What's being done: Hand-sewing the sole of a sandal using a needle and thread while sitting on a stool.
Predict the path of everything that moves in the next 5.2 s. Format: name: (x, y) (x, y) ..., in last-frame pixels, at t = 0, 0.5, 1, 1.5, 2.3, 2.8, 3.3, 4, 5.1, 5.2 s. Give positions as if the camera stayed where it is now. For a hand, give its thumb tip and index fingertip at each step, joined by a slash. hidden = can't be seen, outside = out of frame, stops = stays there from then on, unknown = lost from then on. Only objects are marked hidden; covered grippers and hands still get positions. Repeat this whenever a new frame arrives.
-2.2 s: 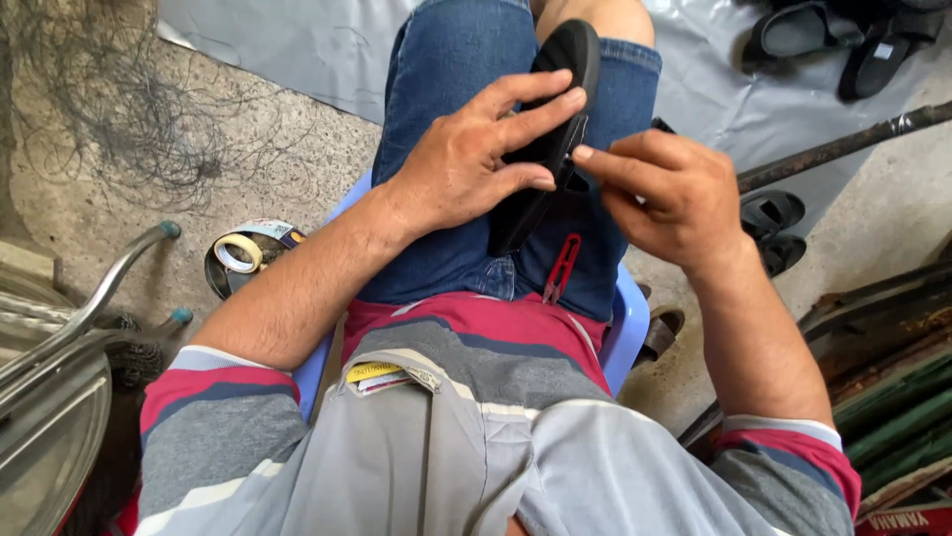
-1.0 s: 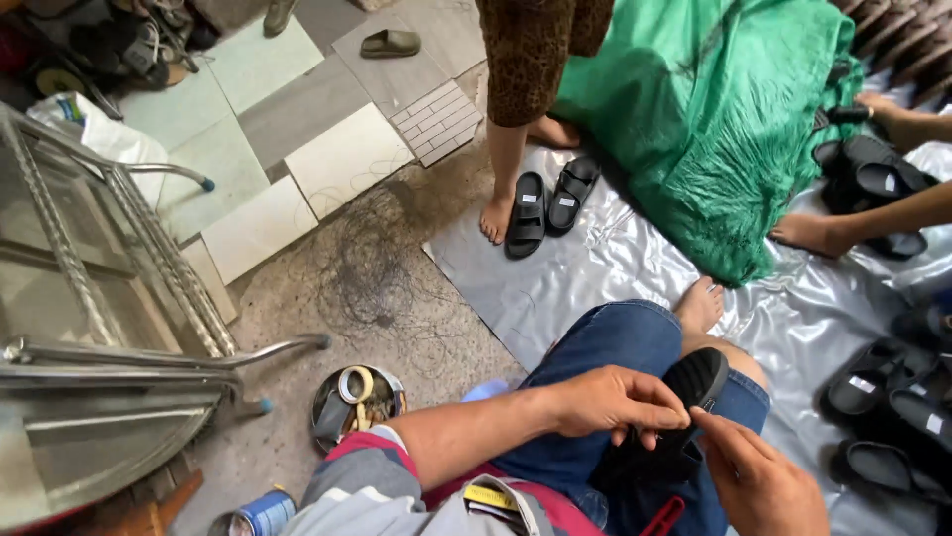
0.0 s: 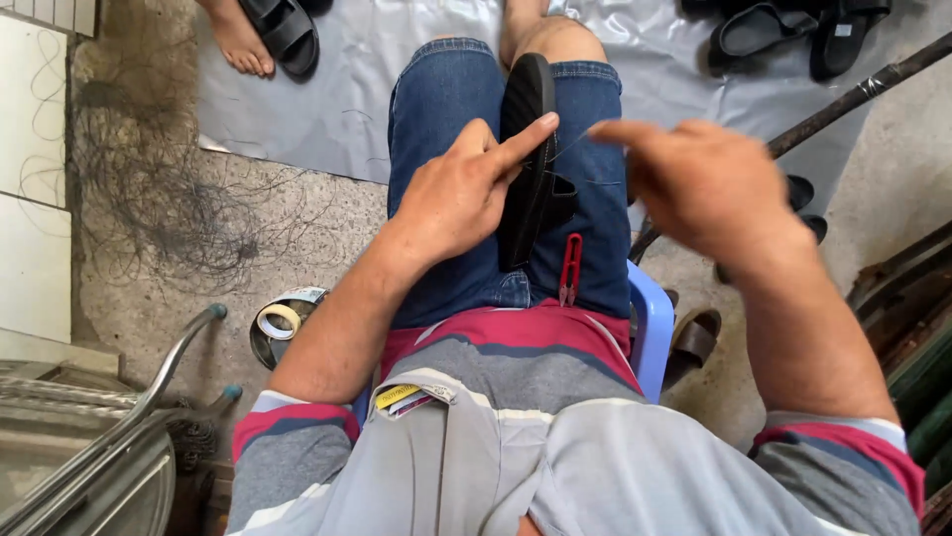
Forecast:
sewing awl: (582, 167) (621, 174) (564, 159) (789, 69) (572, 146) (572, 151) (554, 155) stops
sewing thread: (573, 152) (584, 135) (545, 158) (588, 147) (547, 150) (544, 149) (510, 161) (415, 169) hidden hidden
left hand: (503, 170)/(551, 119) (560, 158)/(562, 141) (535, 187)/(537, 180) (520, 195)/(519, 180) (483, 228)/(510, 208) (498, 183)/(521, 140) (495, 177)/(488, 130) (526, 180)/(524, 125) (544, 178)/(541, 112) (545, 180)/(543, 113)
right hand: (647, 167)/(613, 126) (620, 187)/(611, 123) (559, 171)/(565, 165) (718, 87)/(719, 78) (562, 152)/(561, 141) (562, 152)/(569, 147) (586, 164)/(548, 146) (601, 156)/(551, 142) (595, 168)/(557, 144) (596, 162)/(558, 145)

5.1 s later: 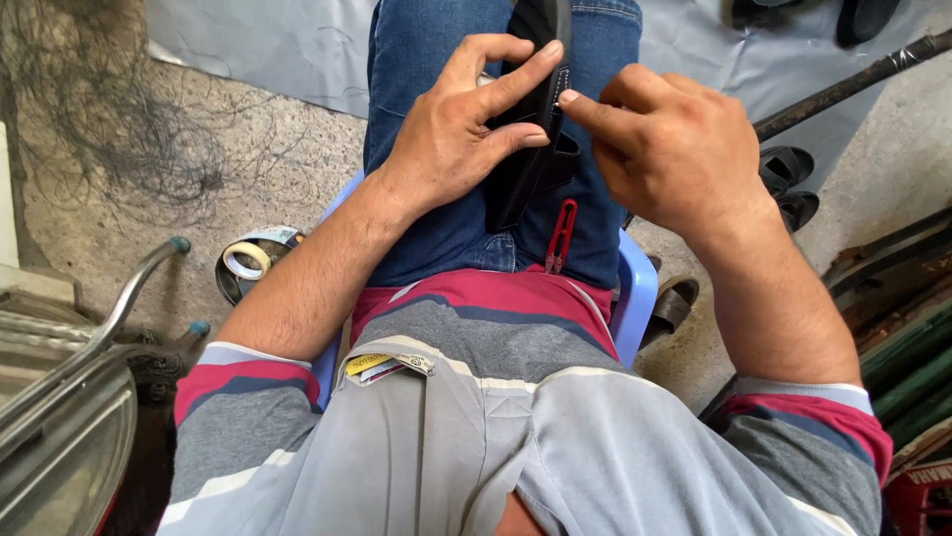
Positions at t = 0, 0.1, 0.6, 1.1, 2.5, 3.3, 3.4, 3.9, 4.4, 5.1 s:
sewing awl: (568, 107) (566, 106) (575, 107) (567, 106) (647, 74) (574, 115) (571, 125) (636, 63) (641, 61) (566, 96)
sewing thread: hidden hidden hidden (498, 128) (600, 92) (545, 131) (545, 136) (526, 108) (552, 98) (517, 105)
left hand: (546, 134)/(552, 52) (547, 136)/(554, 54) (560, 137)/(565, 50) (449, 147)/(458, 148) (538, 126)/(565, 42) (525, 147)/(535, 138) (524, 148)/(534, 137) (462, 168)/(501, 172) (491, 128)/(524, 79) (526, 130)/(538, 42)
right hand: (605, 128)/(565, 94) (607, 121)/(566, 96) (589, 103)/(582, 99) (585, 107)/(553, 89) (705, 96)/(662, 42) (564, 124)/(579, 115) (562, 136)/(570, 125) (592, 63)/(600, 72) (601, 66)/(607, 81) (612, 105)/(563, 84)

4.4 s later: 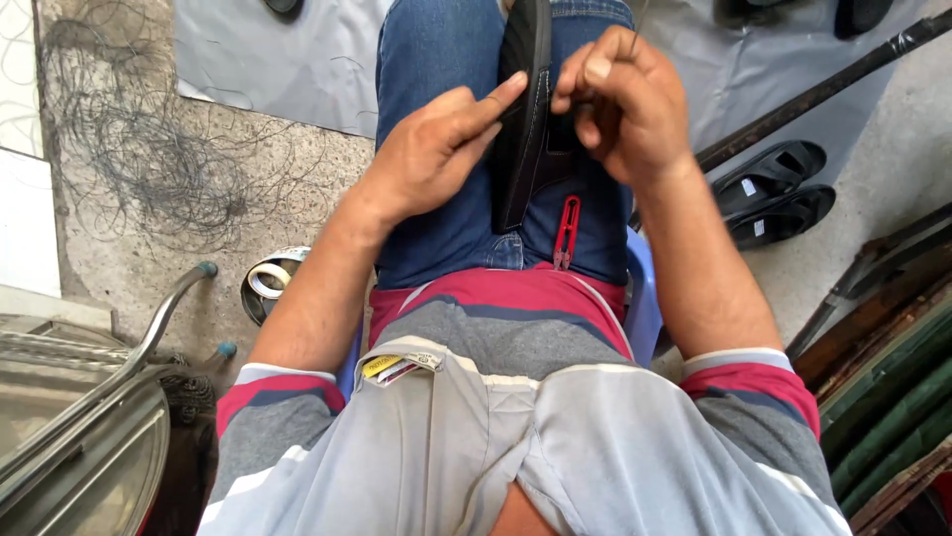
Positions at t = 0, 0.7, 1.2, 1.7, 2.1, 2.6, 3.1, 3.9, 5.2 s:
black sandal: (524, 113) (528, 112) (532, 112) (525, 107) (529, 104) (525, 106) (543, 114) (541, 127) (526, 109)
sewing awl: (625, 60) (557, 98) (560, 97) (564, 95) (554, 91) (547, 92) hidden hidden (607, 47)
sewing thread: (544, 101) (511, 109) (515, 111) (519, 112) (522, 111) (508, 109) (527, 88) (583, 78) (547, 76)
left hand: (489, 134)/(517, 86) (522, 132)/(526, 50) (539, 132)/(539, 52) (554, 128)/(544, 44) (500, 125)/(507, 104) (498, 118)/(507, 107) (511, 113)/(537, 37) (560, 93)/(570, 79) (460, 173)/(487, 192)
right hand: (587, 68)/(594, 82) (602, 104)/(553, 87) (595, 115)/(559, 90) (586, 93)/(561, 88) (577, 103)/(557, 88) (573, 109)/(541, 80) (581, 118)/(540, 68) (581, 115)/(574, 59) (569, 57)/(573, 72)

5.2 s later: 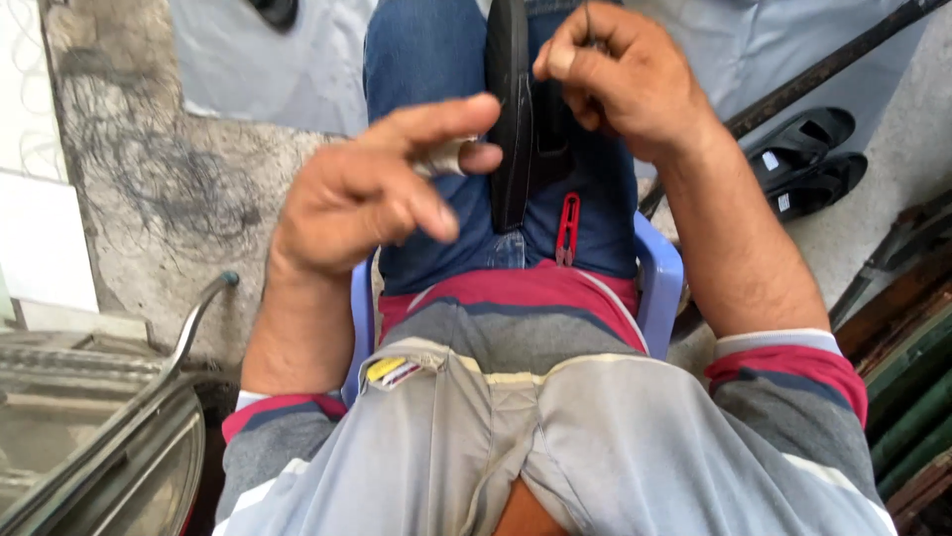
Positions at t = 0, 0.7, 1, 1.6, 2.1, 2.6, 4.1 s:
sewing awl: (591, 42) (609, 62) (545, 83) (544, 88) (542, 85) (543, 95) hidden
sewing thread: (524, 82) (499, 102) (493, 100) (506, 98) (505, 101) (495, 106) hidden
left hand: (434, 195)/(466, 210) (379, 86)/(399, 111) (472, 112)/(465, 39) (513, 124)/(511, 46) (527, 119)/(518, 42) (524, 120)/(507, 44) (481, 110)/(541, 26)
right hand: (551, 56)/(557, 70) (592, 82)/(590, 49) (596, 95)/(540, 76) (605, 93)/(536, 75) (577, 95)/(546, 71) (587, 90)/(539, 80) (588, 99)/(533, 47)

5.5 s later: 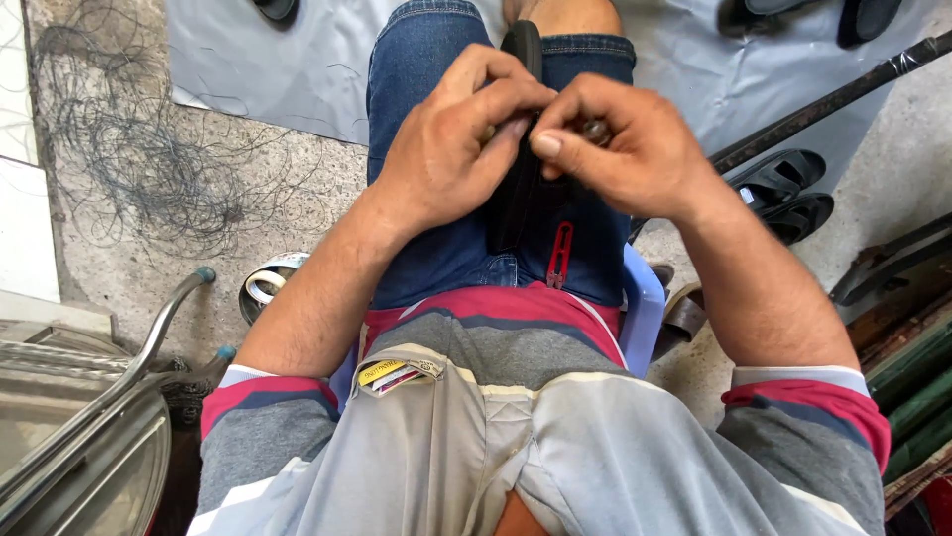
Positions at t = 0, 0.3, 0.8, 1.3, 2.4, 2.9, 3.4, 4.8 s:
black sandal: (519, 141) (519, 146) (521, 140) (518, 138) (518, 142) (513, 129) (517, 117) (519, 126)
sewing awl: (595, 130) (600, 114) (589, 109) (564, 124) (607, 81) (579, 98) (553, 110) (565, 113)
sewing thread: (533, 119) (538, 120) (543, 131) (531, 140) (537, 126) (499, 127) (509, 123) (521, 124)
left hand: (518, 122)/(550, 93) (535, 127)/(543, 115) (525, 140)/(530, 132) (512, 163)/(518, 151) (489, 156)/(513, 108) (449, 131)/(452, 78) (513, 155)/(515, 78) (548, 150)/(538, 68)
right hand: (539, 136)/(547, 139) (542, 127)/(556, 131) (549, 106)/(586, 113) (556, 134)/(557, 120) (589, 85)/(596, 90) (613, 121)/(569, 89) (603, 113)/(545, 98) (580, 108)/(562, 101)

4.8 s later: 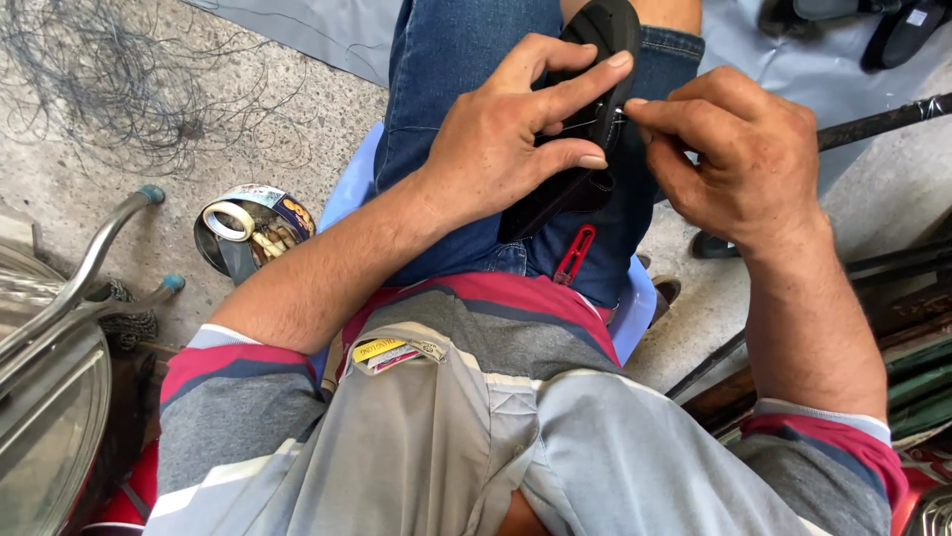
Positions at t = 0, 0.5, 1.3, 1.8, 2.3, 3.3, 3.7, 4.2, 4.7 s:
black sandal: (580, 125) (573, 122) (586, 130) (588, 143) (600, 150) (599, 150) (588, 140) (577, 137) (584, 143)
sewing awl: (632, 119) (628, 117) (621, 115) (720, 106) (739, 153) (717, 91) (720, 104) (704, 122) (631, 148)
sewing thread: (583, 124) (573, 125) (597, 118) (653, 118) (679, 100) (594, 128) (614, 116) (580, 120) (575, 119)
left hand: (605, 158)/(622, 65) (565, 145)/(560, 96) (578, 140)/(591, 83) (582, 122)/(649, 62) (650, 129)/(655, 122) (548, 184)/(558, 195) (581, 182)/(598, 83) (545, 121)/(580, 75) (542, 135)/(572, 51)
right hand: (649, 116)/(635, 106) (643, 112)/(627, 96) (644, 127)/(630, 96) (778, 123)/(758, 55) (676, 154)/(707, 61) (648, 94)/(656, 99) (657, 98)/(673, 105) (660, 101)/(674, 108) (665, 171)/(635, 137)

